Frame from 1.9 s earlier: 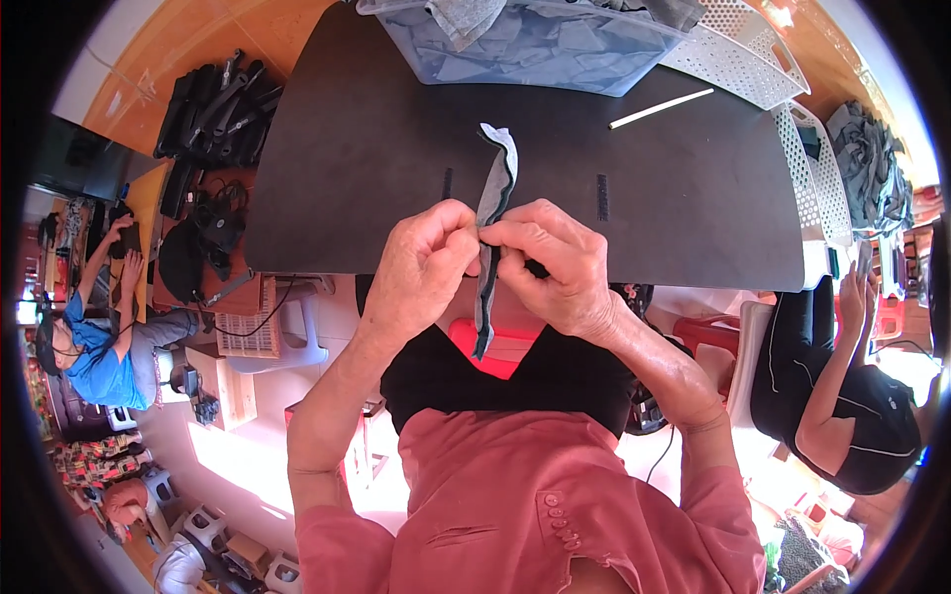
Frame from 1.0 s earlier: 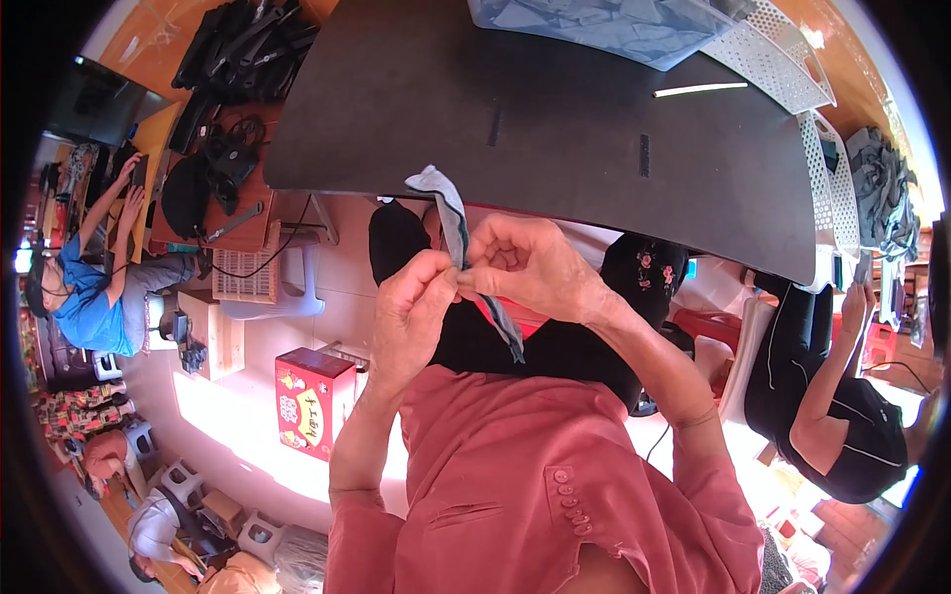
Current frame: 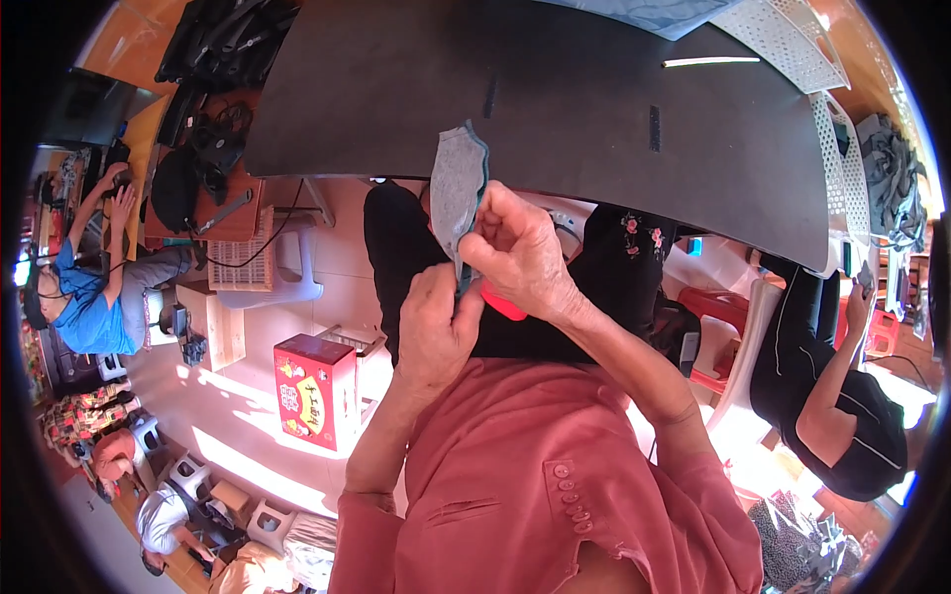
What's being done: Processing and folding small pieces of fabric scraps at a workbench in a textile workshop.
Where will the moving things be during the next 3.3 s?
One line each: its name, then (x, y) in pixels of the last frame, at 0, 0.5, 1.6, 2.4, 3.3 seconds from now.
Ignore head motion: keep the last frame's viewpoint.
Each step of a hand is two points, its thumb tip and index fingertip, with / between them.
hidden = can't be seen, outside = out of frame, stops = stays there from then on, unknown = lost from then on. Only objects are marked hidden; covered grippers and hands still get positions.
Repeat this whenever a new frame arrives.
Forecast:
grey fabric piece with dark green edge: (461, 230) (442, 259) (449, 245) (479, 259) (450, 238)
left hand: (476, 289)/(462, 279) (483, 308)/(460, 301) (478, 272)/(487, 294) (461, 247)/(461, 252) (490, 255)/(476, 254)
right hand: (461, 240)/(474, 233) (458, 254)/(464, 248) (443, 235)/(442, 221) (487, 225)/(481, 197) (477, 239)/(472, 209)

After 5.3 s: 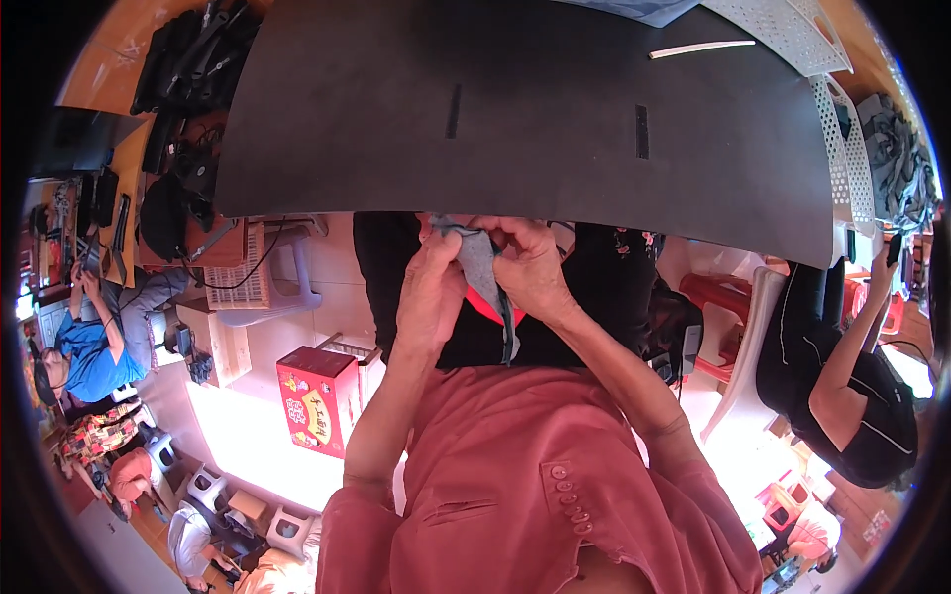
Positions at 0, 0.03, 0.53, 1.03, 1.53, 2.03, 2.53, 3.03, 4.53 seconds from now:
grey fabric piece with dark green edge: (481, 272) (483, 272) (503, 275) (510, 268) (507, 273) (510, 278) (511, 278) (506, 275) (509, 268)
left hand: (442, 234)/(468, 221) (445, 236)/(467, 221) (469, 273)/(475, 269) (501, 271)/(501, 271) (474, 243)/(487, 231) (494, 253)/(492, 237) (496, 243)/(497, 230) (489, 253)/(495, 241) (480, 228)/(489, 212)
right hand: (482, 255)/(472, 218) (482, 254)/(473, 216) (495, 250)/(493, 233) (521, 254)/(502, 224) (487, 258)/(490, 233) (498, 251)/(505, 238) (510, 251)/(502, 215) (512, 249)/(501, 220) (519, 244)/(512, 213)

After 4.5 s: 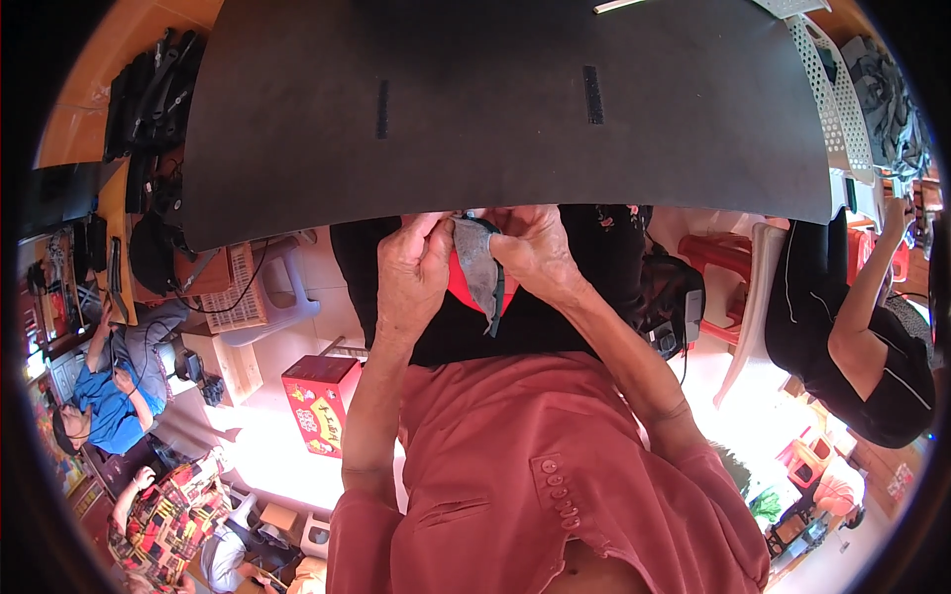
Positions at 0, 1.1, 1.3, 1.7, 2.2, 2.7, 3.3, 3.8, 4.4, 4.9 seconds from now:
grey fabric piece with dark green edge: (477, 260) (470, 242) (469, 243) (476, 250) (479, 250) (462, 251) (462, 256) (479, 249) (468, 250) (418, 276)
left hand: (443, 222)/(450, 203) (445, 238)/(448, 231) (448, 236)/(449, 235) (453, 239)/(454, 237) (465, 233)/(462, 236) (450, 235)/(456, 231) (441, 245)/(447, 238) (457, 240)/(454, 224) (454, 236)/(461, 220) (427, 292)/(423, 281)
right hand: (485, 233)/(470, 203) (477, 233)/(470, 213) (472, 242)/(465, 225) (482, 245)/(469, 232) (484, 235)/(478, 223) (490, 239)/(493, 220) (510, 215)/(500, 210) (481, 227)/(476, 223) (485, 238)/(475, 218) (454, 277)/(456, 252)

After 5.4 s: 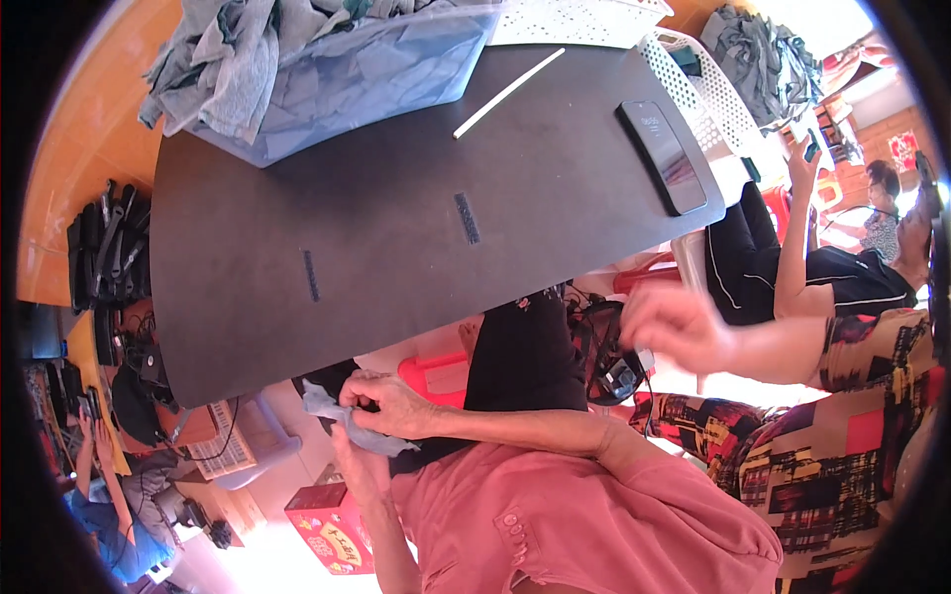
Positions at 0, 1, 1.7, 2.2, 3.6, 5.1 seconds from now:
grey fabric piece with dark green edge: (354, 423) (357, 394) (384, 382) (379, 375) (400, 372) (394, 372)
left hand: (331, 428)/(345, 395) (392, 407)/(392, 409) (376, 387)/(372, 377) (374, 388)/(359, 381) (386, 362)/(386, 353) (386, 374)/(391, 352)
right hand: (356, 405)/(350, 399) (382, 391)/(366, 373) (382, 368)/(378, 347) (377, 339)/(370, 328) (385, 347)/(377, 330) (410, 377)/(415, 366)

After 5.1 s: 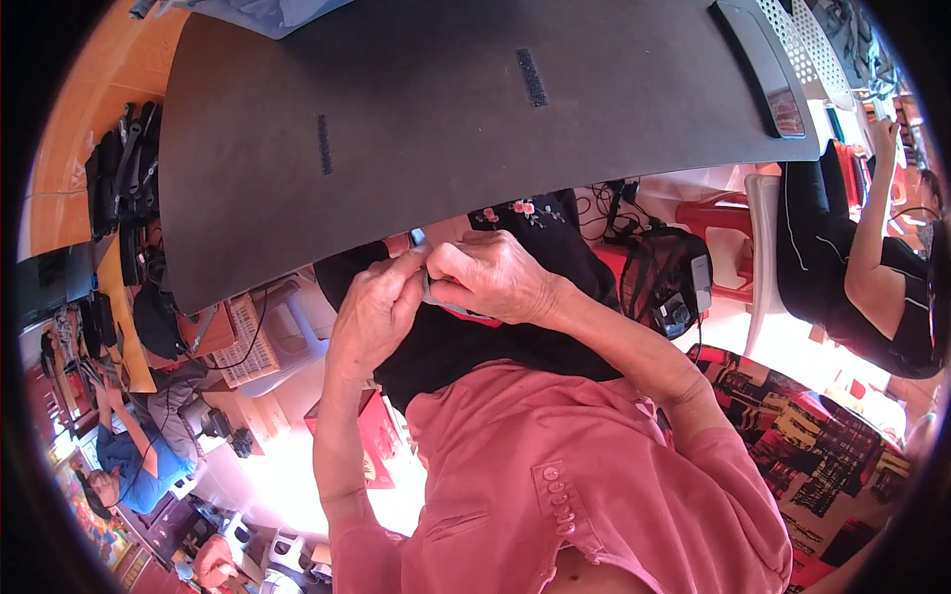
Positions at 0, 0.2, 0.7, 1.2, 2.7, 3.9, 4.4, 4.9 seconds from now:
grey fabric piece with dark green edge: (425, 276) (434, 276) (451, 273) (455, 285) (429, 273) (438, 282) (463, 281) (458, 277)
left hand: (416, 278)/(424, 253) (427, 285)/(422, 278) (444, 268)/(455, 253) (466, 297)/(463, 308) (404, 274)/(412, 241) (443, 295)/(457, 300) (439, 272)/(459, 283) (387, 249)/(423, 236)
right hand: (444, 284)/(450, 271) (444, 275)/(449, 259) (445, 277)/(454, 276) (444, 257)/(456, 235) (442, 268)/(450, 251) (440, 256)/(444, 216) (446, 250)/(467, 224) (446, 267)/(448, 246)

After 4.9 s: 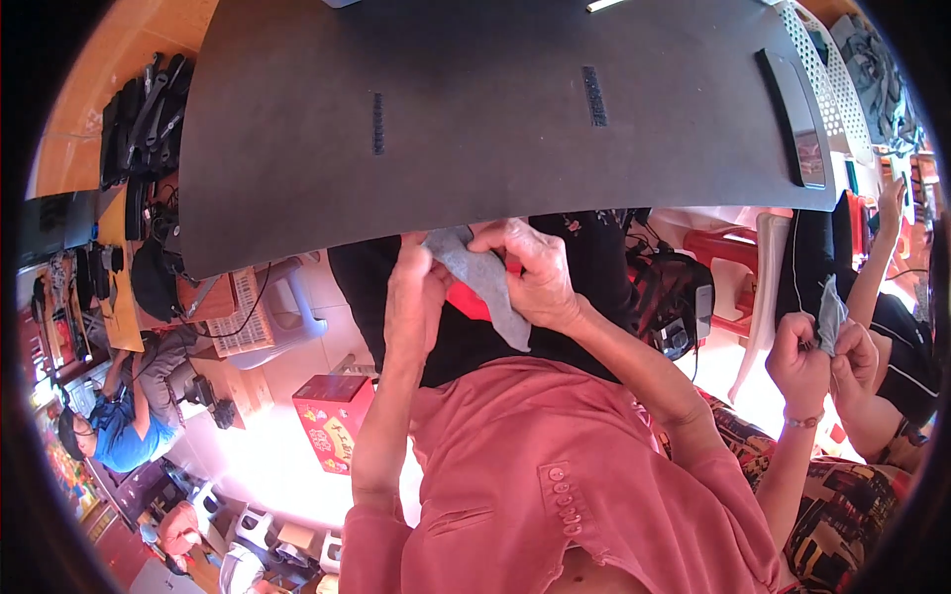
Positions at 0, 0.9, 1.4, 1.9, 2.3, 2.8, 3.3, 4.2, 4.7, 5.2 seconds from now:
grey fabric piece with dark green edge: (483, 276) (473, 272) (484, 269) (472, 294) (474, 283) (467, 280) (466, 300) (474, 281) (472, 258) (474, 263)
left hand: (416, 239)/(452, 231) (416, 259)/(418, 250) (442, 255)/(448, 237) (409, 247)/(423, 229) (462, 278)/(469, 269) (477, 302)/(466, 316) (427, 266)/(435, 261) (443, 264)/(450, 245) (460, 252)/(464, 238) (458, 259)/(460, 248)
right hand: (471, 265)/(477, 245) (473, 261)/(471, 239) (471, 266)/(468, 247) (474, 276)/(472, 263) (486, 258)/(471, 237) (458, 267)/(451, 247) (450, 286)/(460, 272) (476, 256)/(459, 235) (479, 250)/(469, 230) (480, 260)/(473, 243)

